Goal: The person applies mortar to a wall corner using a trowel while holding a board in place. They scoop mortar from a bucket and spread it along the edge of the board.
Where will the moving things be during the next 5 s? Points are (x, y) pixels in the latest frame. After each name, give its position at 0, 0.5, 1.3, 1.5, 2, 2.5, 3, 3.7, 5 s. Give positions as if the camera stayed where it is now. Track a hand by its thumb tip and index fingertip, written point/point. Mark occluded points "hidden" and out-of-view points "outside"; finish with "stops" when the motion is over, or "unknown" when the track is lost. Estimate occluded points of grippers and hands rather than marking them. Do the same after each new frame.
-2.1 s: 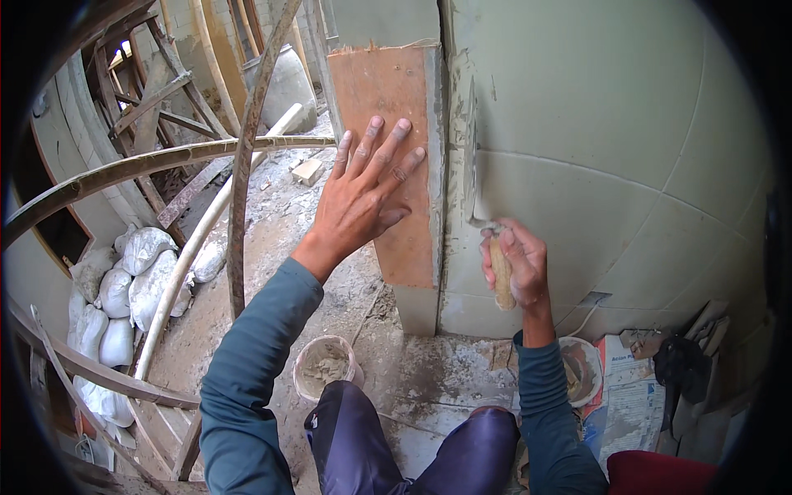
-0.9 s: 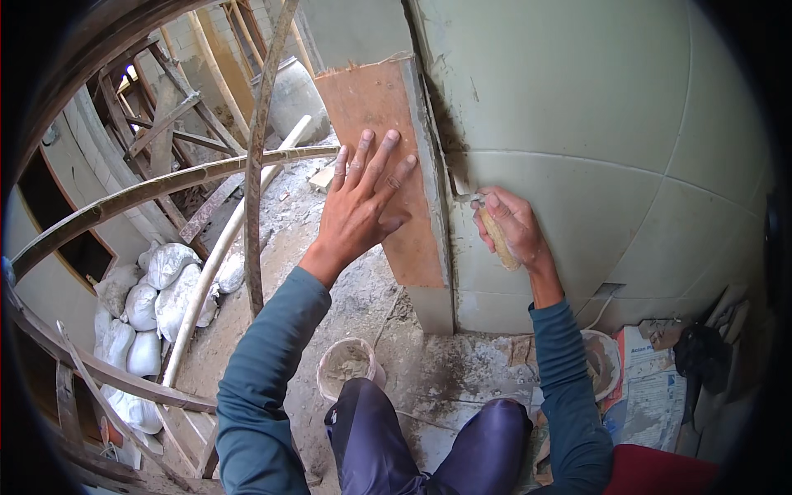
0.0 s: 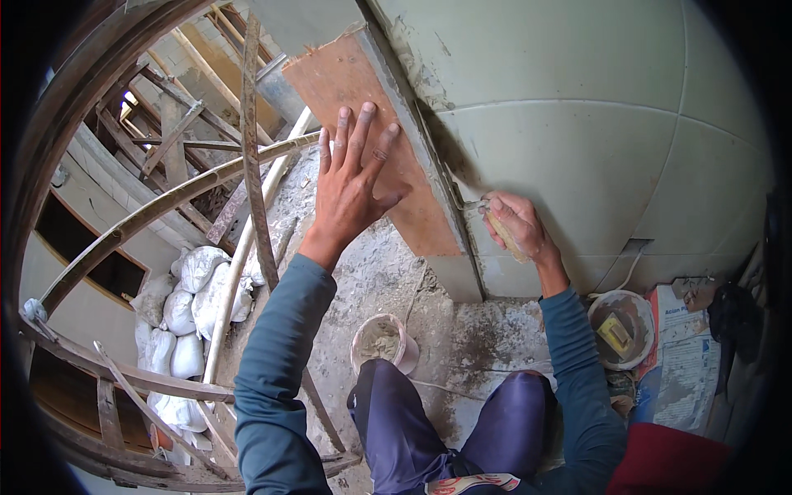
reddish plywood board: (381, 146) (384, 150) (391, 163) (391, 163) (395, 176) stops
steel trowel with wooden handle: (462, 188) (466, 214) (471, 250) (463, 260) (467, 267) (465, 272) (465, 276) (471, 273) (465, 281)
left hand: (401, 190)/(400, 122) (401, 195)/(395, 120) (412, 195)/(388, 111) (412, 193)/(385, 111) (405, 192)/(385, 109) (404, 195)/(384, 112) (399, 191)/(361, 104) (410, 208)/(392, 149) (422, 230)/(402, 161)
right hand: (499, 196)/(495, 216) (498, 222)/(489, 236) (504, 259)/(504, 276) (499, 269)/(501, 285) (498, 277)/(500, 292) (499, 280)/(501, 295) (496, 287)/(495, 299) (502, 288)/(490, 290) (498, 295)/(490, 301)

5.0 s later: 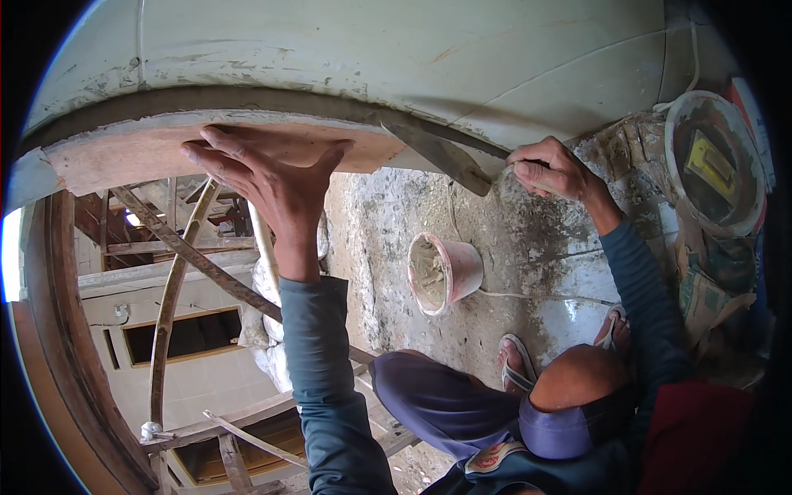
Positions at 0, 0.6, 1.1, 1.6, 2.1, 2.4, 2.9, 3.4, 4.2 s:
reddish plywood board: (229, 145) (223, 145) (215, 141) (196, 134) (200, 129) (190, 136) (190, 138) (169, 147) (204, 127)
steel trowel with wooden handle: (460, 166) (444, 154) (444, 174) (425, 159) (372, 122) (336, 82) (248, 81) (152, 69) outside
left hand: (347, 145)/(204, 129) (348, 148)/(207, 127) (340, 146)/(207, 124) (314, 140)/(211, 117) (305, 141)/(219, 111) (238, 137)/(151, 130) (201, 133)/(139, 119) (155, 129)/(93, 127) (110, 137)/(130, 135)
right hand: (515, 164)/(514, 174) (501, 153)/(505, 168) (503, 169)/(502, 180) (477, 148)/(487, 164) (423, 110)/(445, 131) (394, 62)/(420, 93) (289, 41)/(339, 75) (166, 32)/(231, 48) outside

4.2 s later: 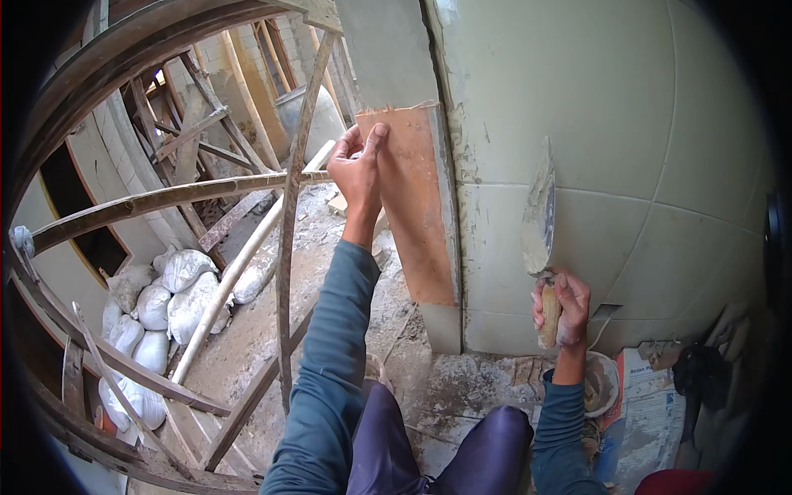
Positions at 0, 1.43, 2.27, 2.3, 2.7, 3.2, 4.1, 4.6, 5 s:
reddish plywood board: (412, 204) (416, 204) (383, 156) (369, 155) (316, 185) (348, 249) (385, 372) (373, 374) (377, 382)
steel trowel with wooden handle: (540, 235) (539, 250) (529, 257) (526, 258) (543, 277) (512, 319) (503, 300) (480, 354) (474, 337)
left hand: (384, 122)/(361, 123) (380, 115)/(369, 115) (316, 60)/(319, 59) (307, 59)/(312, 56) (207, 71)/(219, 69) (262, 167)/(268, 163) (342, 353)/(344, 353) (335, 364)/(334, 353) (340, 366)/(336, 353)
right hand: (564, 272)/(539, 280) (564, 282)/(540, 284) (555, 285)/(530, 291) (557, 286)/(532, 292) (562, 310)/(557, 326) (537, 342)/(529, 347) (521, 334)/(525, 329) (493, 377)/(500, 369) (489, 363)/(497, 356)

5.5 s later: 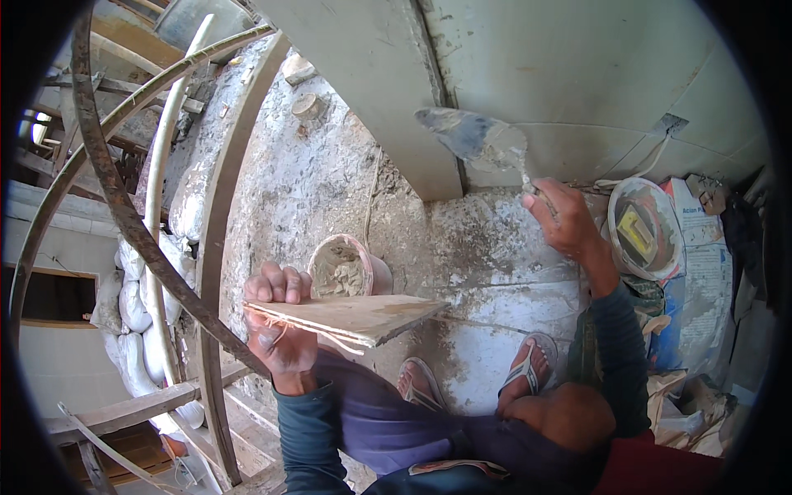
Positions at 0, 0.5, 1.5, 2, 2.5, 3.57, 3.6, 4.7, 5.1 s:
reddish plywood board: (353, 317) (347, 323) (365, 308) (373, 297) (379, 291) (380, 306) (379, 307) (362, 334) (364, 335)
steel trowel with wooden handle: (491, 144) (484, 128) (459, 175) (430, 154) (423, 180) (464, 208) (467, 205) (475, 148) (473, 135)
left hand: (274, 328)/(262, 294) (267, 331)/(267, 301) (281, 314)/(261, 291) (291, 308)/(273, 283) (296, 296)/(279, 276) (293, 323)/(274, 294) (288, 322)/(273, 296) (269, 354)/(266, 323) (274, 350)/(274, 319)
right hand: (527, 198)/(532, 184) (525, 178)/(530, 165) (492, 218)/(496, 219) (474, 206)/(478, 208) (461, 225)/(466, 214) (488, 237)/(495, 231) (490, 234)/(497, 227) (517, 193)/(523, 183) (510, 180)/(514, 184)

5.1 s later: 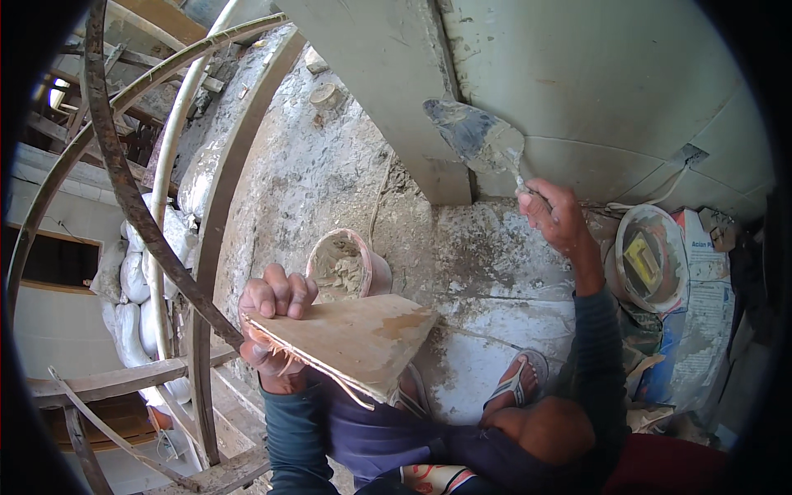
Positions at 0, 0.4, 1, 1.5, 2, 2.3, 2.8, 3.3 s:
reddish plywood board: (353, 338) (357, 337) (355, 333) (353, 336) (354, 332) (362, 331) (343, 325) (350, 338)
steel trowel with wooden handle: (489, 142) (478, 174) (480, 125) (478, 140) (475, 161) (483, 136) (472, 20) (480, 43)
left hand: (260, 343)/(265, 311) (260, 342)/(265, 309) (268, 338)/(273, 307) (268, 340)/(272, 308) (266, 339)/(270, 307) (277, 325)/(278, 300) (289, 318)/(292, 292) (286, 314)/(301, 301)
right hand: (522, 193)/(526, 198) (506, 208)/(512, 201) (515, 177)/(517, 185) (513, 197)/(520, 193) (510, 209)/(517, 201) (522, 203)/(522, 201) (532, 99)/(539, 100) (559, 94)/(588, 109)

